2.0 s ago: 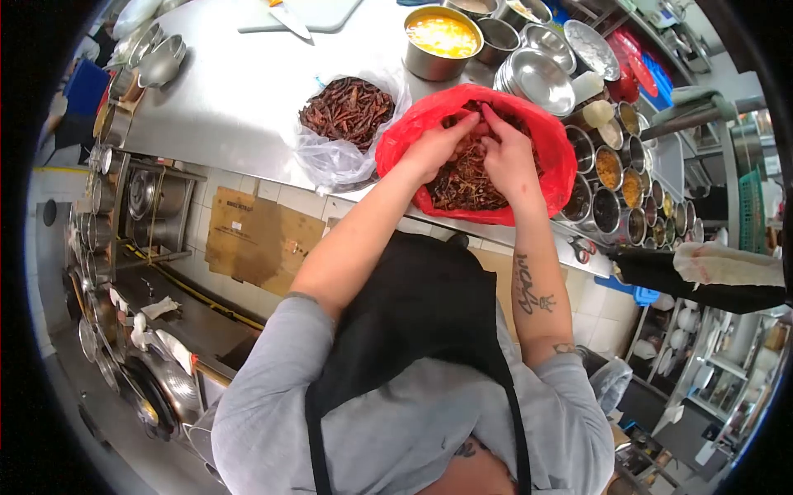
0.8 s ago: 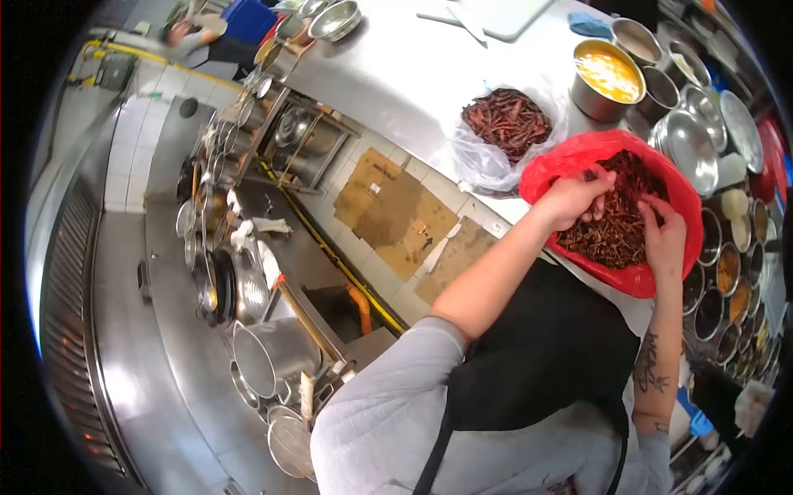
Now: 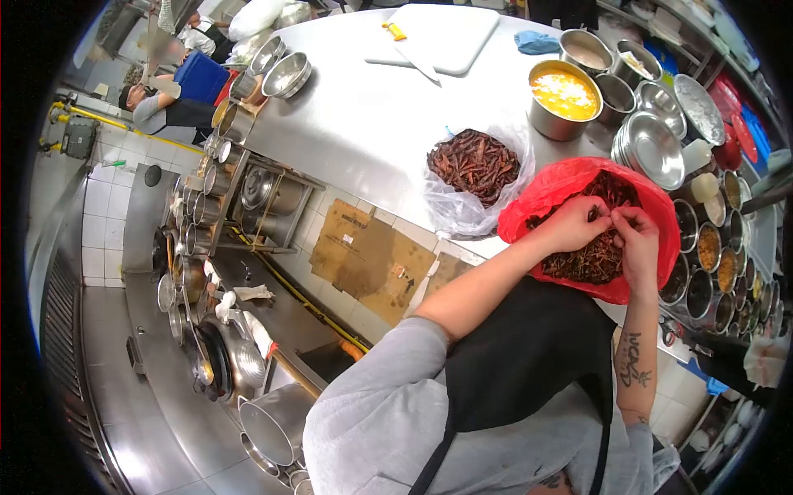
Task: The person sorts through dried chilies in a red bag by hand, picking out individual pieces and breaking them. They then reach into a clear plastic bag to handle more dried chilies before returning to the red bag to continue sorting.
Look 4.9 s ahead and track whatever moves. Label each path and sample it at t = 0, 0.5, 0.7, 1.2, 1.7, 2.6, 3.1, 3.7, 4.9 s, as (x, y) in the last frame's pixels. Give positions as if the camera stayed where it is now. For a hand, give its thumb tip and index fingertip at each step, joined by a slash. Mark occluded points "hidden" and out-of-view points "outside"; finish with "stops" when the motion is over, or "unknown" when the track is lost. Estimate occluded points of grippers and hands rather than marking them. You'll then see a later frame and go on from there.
handful of dried red chilies: (593, 214) (577, 177) (574, 194) (580, 208) (573, 203) (571, 210) (578, 210) hidden (574, 191)
left hand: (610, 221)/(606, 220) (597, 186)/(599, 186) (595, 202)/(597, 201) (600, 218)/(598, 217) (593, 196)/(595, 205) (582, 187)/(589, 194) (598, 215)/(596, 216) (577, 184)/(579, 175) (593, 196)/(590, 192)
right hand: (618, 213)/(615, 212) (623, 205)/(617, 205) (613, 207)/(609, 205) (604, 217)/(604, 203) (597, 213)/(595, 213) (587, 215)/(584, 191) (610, 219)/(609, 209) (567, 220)/(564, 208) (602, 202)/(605, 191)

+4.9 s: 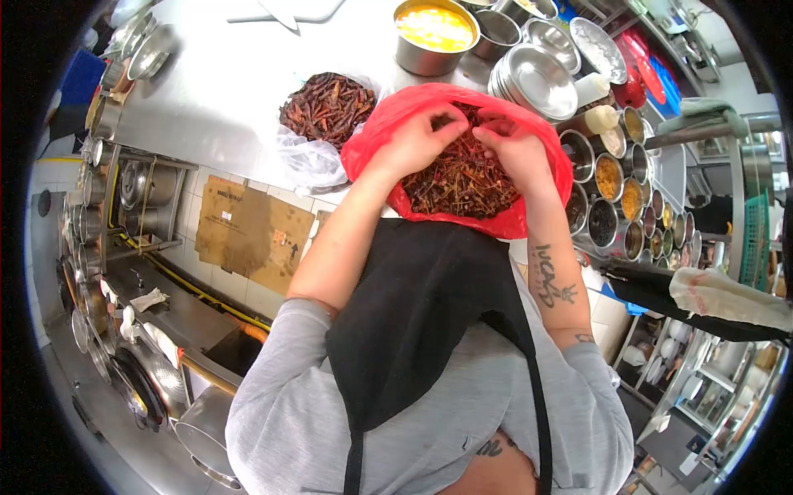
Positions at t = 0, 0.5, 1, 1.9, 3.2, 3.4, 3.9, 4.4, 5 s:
handful of dried red chilies: (440, 123) (436, 142) (455, 133) (427, 132) (452, 157) (456, 195) (305, 84) hidden hidden
left hand: (463, 126)/(460, 122) (439, 113)/(445, 127) (479, 142)/(472, 131) (432, 105)/(444, 110) (467, 125)/(467, 143) (486, 172)/(473, 189) (316, 81)/(313, 78) (464, 203)/(473, 181) (469, 155)/(479, 122)
right hand: (475, 132)/(479, 120) (466, 142)/(473, 140) (476, 126)/(478, 127) (486, 172)/(490, 162) (490, 153)/(488, 150) (505, 150)/(505, 144) (494, 155)/(494, 148) (466, 154)/(467, 126) (488, 158)/(484, 123)

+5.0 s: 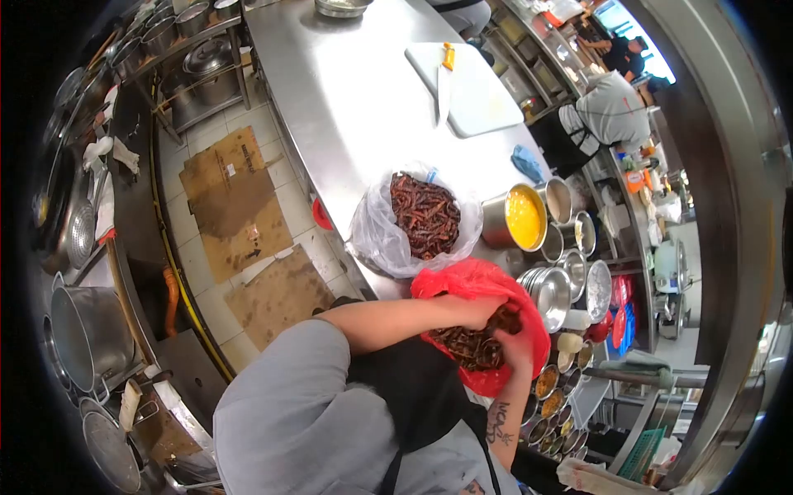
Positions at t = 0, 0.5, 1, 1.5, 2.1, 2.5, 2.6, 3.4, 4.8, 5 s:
handful of dried red chilies: hidden hidden hidden hidden hidden (490, 297) (488, 296) hidden (491, 324) (492, 325)
left hand: (488, 323)/(507, 307) (492, 291)/(485, 283) (514, 307)/(510, 302) (508, 293)/(495, 301) (495, 279)/(495, 288) (503, 307)/(502, 299) (502, 307)/(501, 299) (499, 328)/(494, 325) (493, 344)/(498, 328) (492, 340)/(497, 328)
right hand: (493, 331)/(505, 307) (515, 319)/(517, 313) (505, 317)/(503, 303) (503, 316)/(501, 314) (484, 299)/(487, 296) (499, 310)/(500, 302) (500, 310)/(501, 302) (493, 332)/(492, 331) (507, 336)/(506, 336) (506, 333)/(504, 333)

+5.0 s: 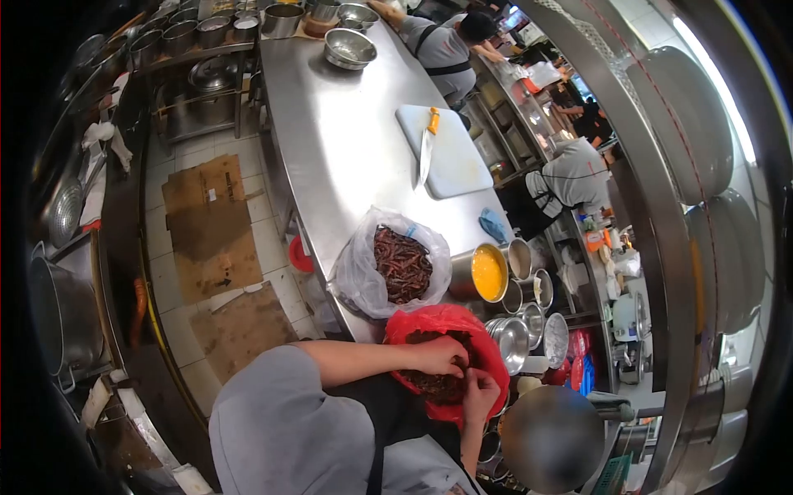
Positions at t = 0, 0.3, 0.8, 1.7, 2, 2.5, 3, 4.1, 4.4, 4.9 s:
handful of dried red chilies: (458, 363) (456, 367) (446, 362) (452, 360) (451, 359) (450, 348) (459, 347) (452, 350) (457, 354) (445, 351)
left hand: (459, 376)/(463, 365) (461, 376)/(461, 372) (466, 357)/(461, 368) (461, 370)/(456, 364) (459, 369)/(455, 368) (462, 356)/(460, 352) (473, 357)/(467, 357) (460, 362)/(454, 361) (462, 367)/(459, 362) (466, 341)/(454, 346)
right hand: (471, 370)/(469, 371) (477, 373)/(472, 373) (450, 372)/(455, 366) (470, 362)/(474, 352) (467, 368)/(471, 358) (465, 366)/(470, 356) (462, 365)/(458, 363) (454, 376)/(454, 367) (458, 371)/(459, 364) (436, 382)/(447, 365)

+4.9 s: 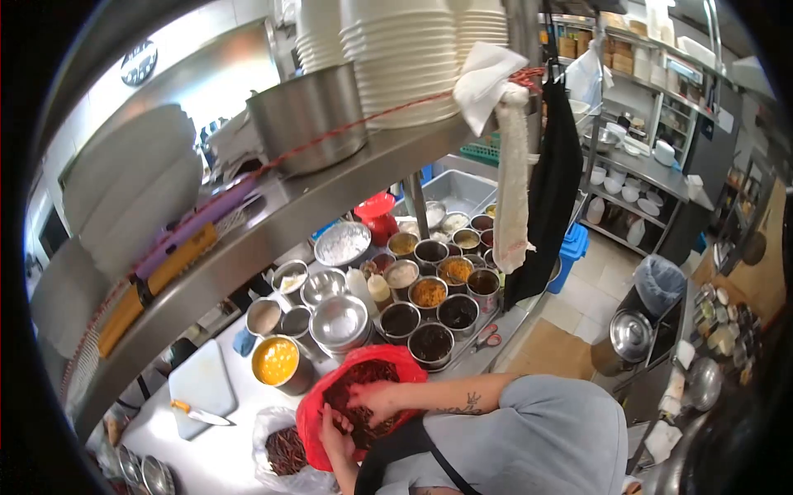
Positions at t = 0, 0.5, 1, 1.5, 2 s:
left hand: (323, 405)/(331, 415) (341, 400)/(344, 403) (343, 403)/(345, 404) (323, 408)/(333, 413) (330, 400)/(341, 400)
right hand: (375, 418)/(357, 409) (360, 401)/(353, 393) (356, 405)/(351, 400) (354, 402)/(344, 395) (354, 398)/(348, 394)

